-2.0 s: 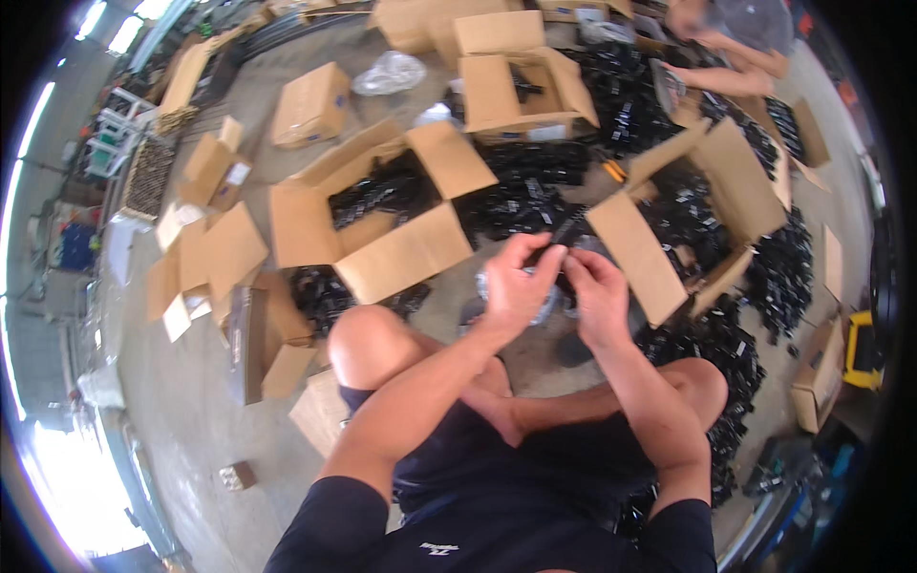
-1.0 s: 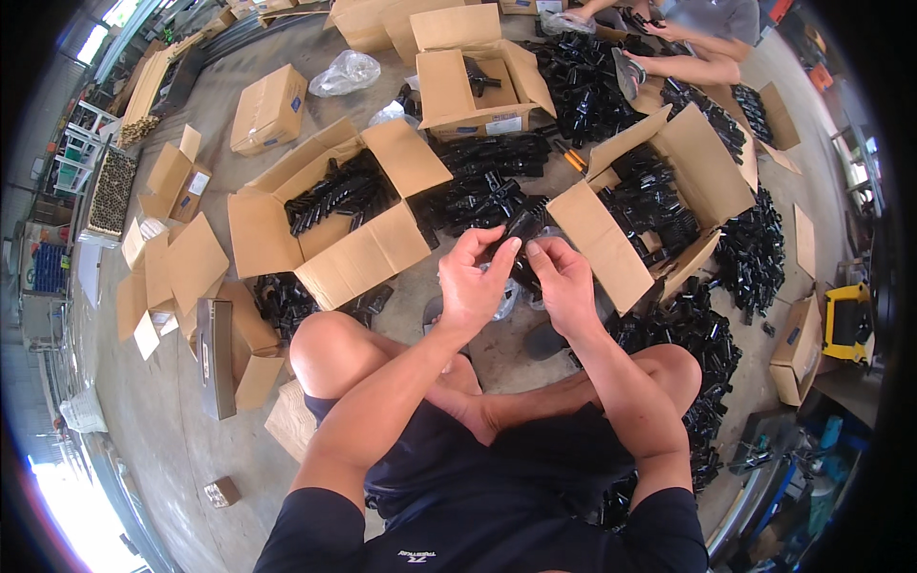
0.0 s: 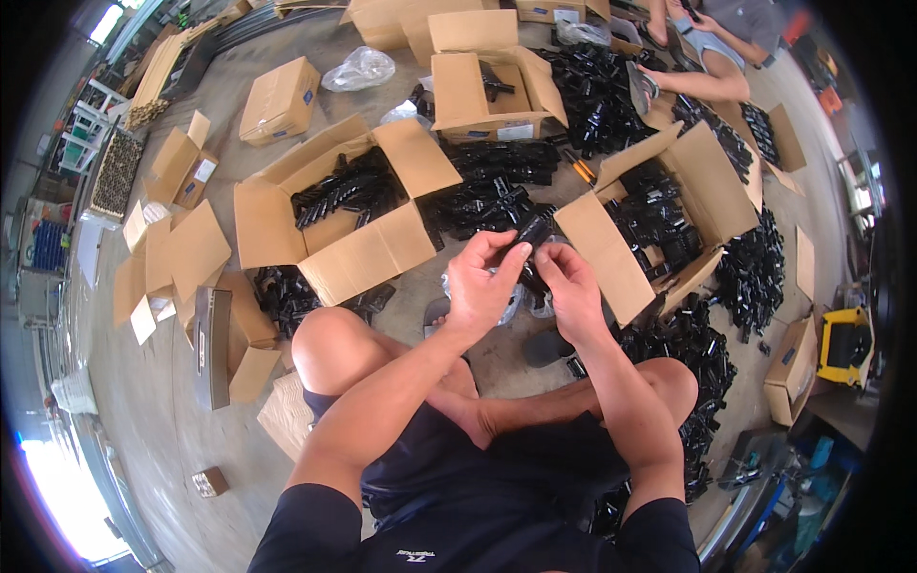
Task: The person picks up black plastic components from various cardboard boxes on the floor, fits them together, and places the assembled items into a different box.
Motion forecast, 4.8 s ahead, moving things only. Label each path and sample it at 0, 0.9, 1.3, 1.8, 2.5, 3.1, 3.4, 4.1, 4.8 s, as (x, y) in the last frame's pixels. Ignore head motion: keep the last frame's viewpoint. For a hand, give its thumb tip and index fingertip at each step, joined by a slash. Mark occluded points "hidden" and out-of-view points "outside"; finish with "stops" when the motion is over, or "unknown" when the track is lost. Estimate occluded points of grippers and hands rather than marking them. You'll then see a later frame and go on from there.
black pipe joint assembly: (529, 242) (523, 244) (506, 235) (544, 226) hidden hidden hidden hidden hidden
left hand: (524, 250)/(517, 239) (509, 245)/(504, 236) (495, 237)/(490, 226) (500, 229)/(500, 221) (533, 283)/(540, 290) (512, 253)/(523, 254) (502, 231)/(514, 228) (474, 241)/(465, 229) (395, 199)/(386, 198)
right hand: (538, 256)/(534, 253) (524, 254)/(519, 256) (516, 251)/(517, 251) (548, 245)/(551, 240) (721, 304)/(720, 304) (519, 357)/(522, 352) (512, 314)/(521, 308) (527, 249)/(532, 237) (553, 220)/(553, 213)

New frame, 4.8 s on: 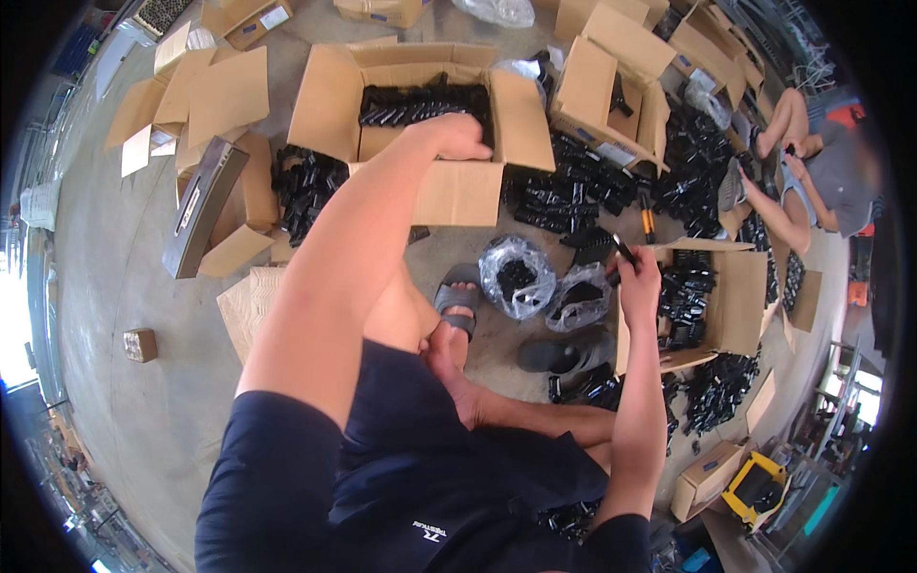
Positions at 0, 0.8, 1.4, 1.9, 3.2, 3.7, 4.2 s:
black pipe joint half: (625, 251) (604, 291) (624, 292) (608, 302) (627, 303) stops
black pipe joint half: hidden hidden (484, 77) (624, 280) (630, 295) stops
left hand: (487, 154)/(473, 145) (442, 150)/(439, 147) (478, 61)/(480, 66) (614, 268)/(622, 261) (615, 290)/(618, 278) (613, 294)/(619, 277) (612, 302)/(619, 281)
right hand: (620, 261)/(622, 254) (601, 294)/(601, 287) (613, 287)/(614, 275) (598, 312)/(610, 292) (629, 316)/(651, 284) (629, 311)/(634, 286) (632, 312)/(634, 290)

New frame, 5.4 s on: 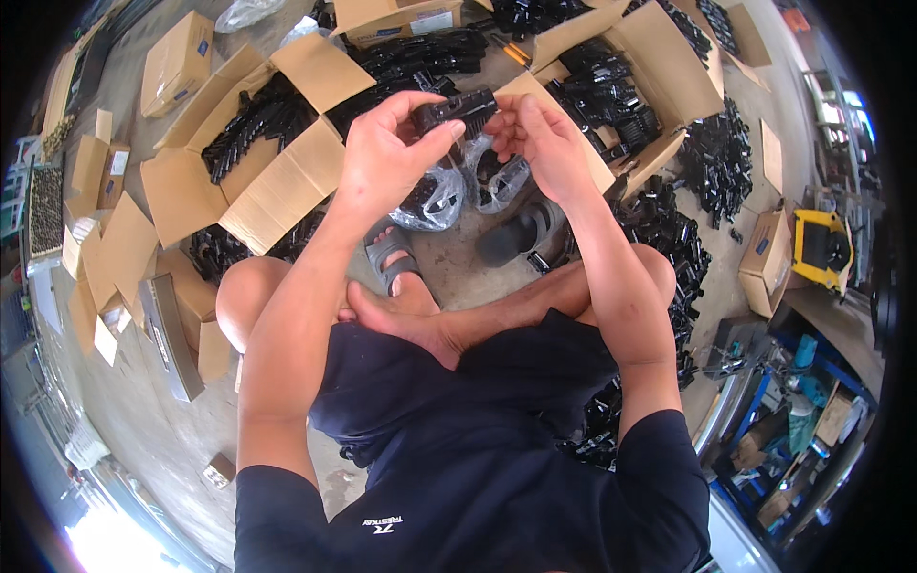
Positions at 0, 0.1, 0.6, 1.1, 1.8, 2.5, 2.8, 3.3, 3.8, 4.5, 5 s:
black pipe joint half: (458, 117) (446, 99) (423, 85) (447, 100) (462, 123) (469, 111) (470, 109) (462, 127) (465, 120) stops
black pipe joint half: (456, 109) (443, 90) (419, 79) (443, 93) (457, 119) (465, 105) (466, 103) (457, 122) (463, 112) stops
left hand: (456, 130)/(448, 108) (446, 113)/(434, 92) (425, 102)/(403, 70) (444, 119)/(427, 83) (461, 143)/(454, 106) (451, 143)/(451, 104) (453, 144)/(453, 105) (463, 143)/(455, 108) (459, 128)/(460, 108) (454, 128)/(460, 96) (447, 124)/(453, 91)
right hand: (506, 110)/(485, 115) (472, 128)/(471, 133) (420, 198)/(419, 188) (531, 74)/(530, 61) (486, 131)/(481, 116) (482, 133)/(476, 114) (484, 134)/(481, 115) (486, 130)/(480, 112) (495, 131)/(490, 80) (489, 124)/(490, 82) (487, 121)/(497, 70)

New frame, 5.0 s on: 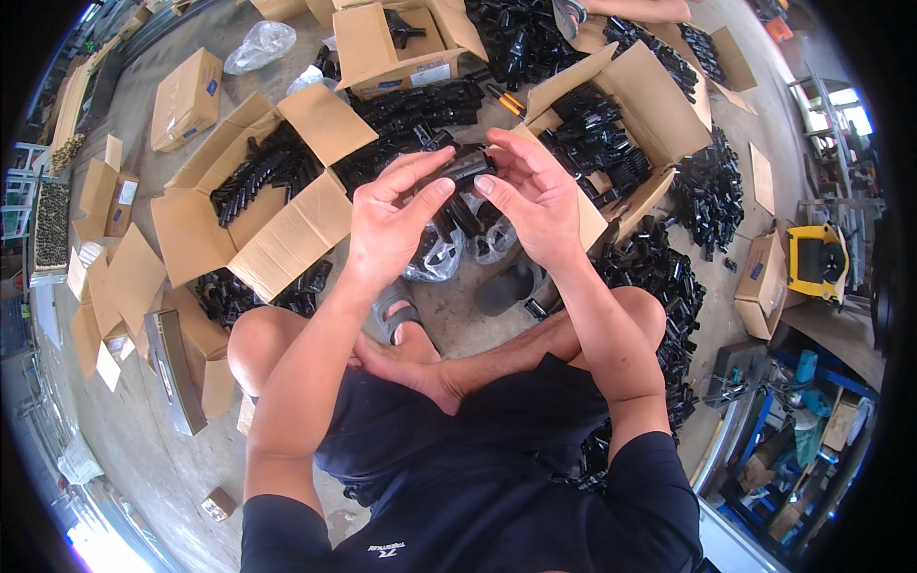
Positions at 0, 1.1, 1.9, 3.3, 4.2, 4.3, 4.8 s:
black pipe joint half: (460, 176) (466, 179) (460, 184) (409, 173) (412, 172) (415, 173) (456, 195)
black pipe joint half: (457, 169) (461, 172) (454, 177) (402, 166) (407, 164) (409, 165) (450, 187)
left hand: (445, 187)/(450, 154) (450, 196)/(449, 160) (437, 185)/(440, 161) (372, 167)/(383, 137) (379, 172)/(385, 138) (384, 176)/(389, 140) (429, 205)/(423, 165)
right hand: (482, 184)/(491, 133) (477, 182)/(487, 142) (466, 186)/(474, 147) (456, 214)/(450, 177) (454, 219)/(445, 187) (452, 222)/(445, 192) (466, 195)/(463, 168)

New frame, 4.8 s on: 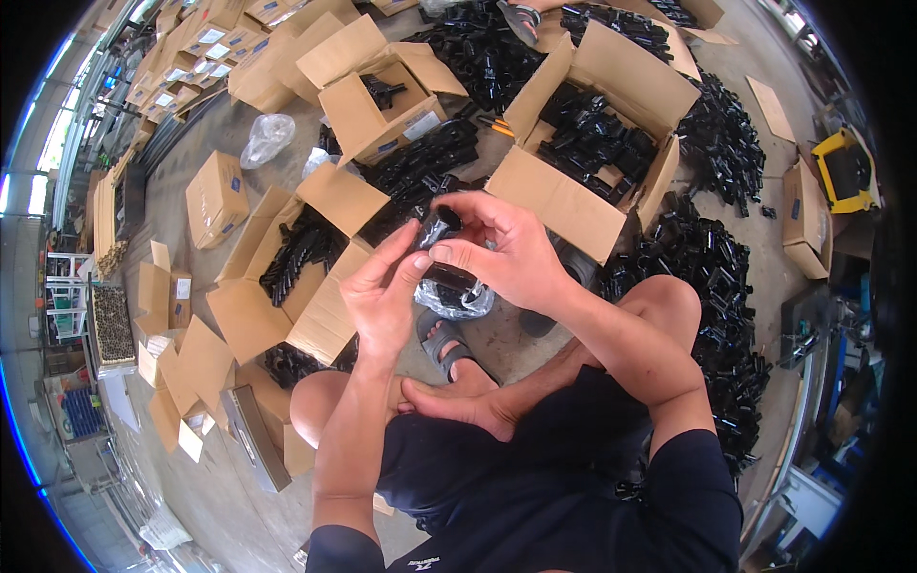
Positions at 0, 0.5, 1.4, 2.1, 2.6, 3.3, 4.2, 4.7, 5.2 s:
black pipe joint half: (440, 244) (434, 236) (394, 212) (352, 200) (358, 191) (421, 199) (422, 183) (451, 180) (461, 186)
black pipe joint half: (433, 238) (427, 231) (386, 208) (342, 198) (347, 188) (408, 193) (414, 180) (443, 177) (454, 184)
left hand: (423, 258)/(409, 225) (419, 247)/(410, 217) (380, 225)/(372, 205) (328, 210)/(336, 193) (332, 198)/(340, 179) (391, 214)/(386, 181) (409, 197)/(398, 176) (439, 195)/(428, 174) (448, 199)/(437, 178)
right hand: (439, 244)/(437, 219) (461, 205)/(444, 210) (514, 261)/(515, 256) (519, 246)/(515, 244) (498, 181)/(499, 175) (438, 194)/(433, 175) (437, 187)/(433, 178) (463, 190)/(462, 184) (473, 196)/(470, 194)

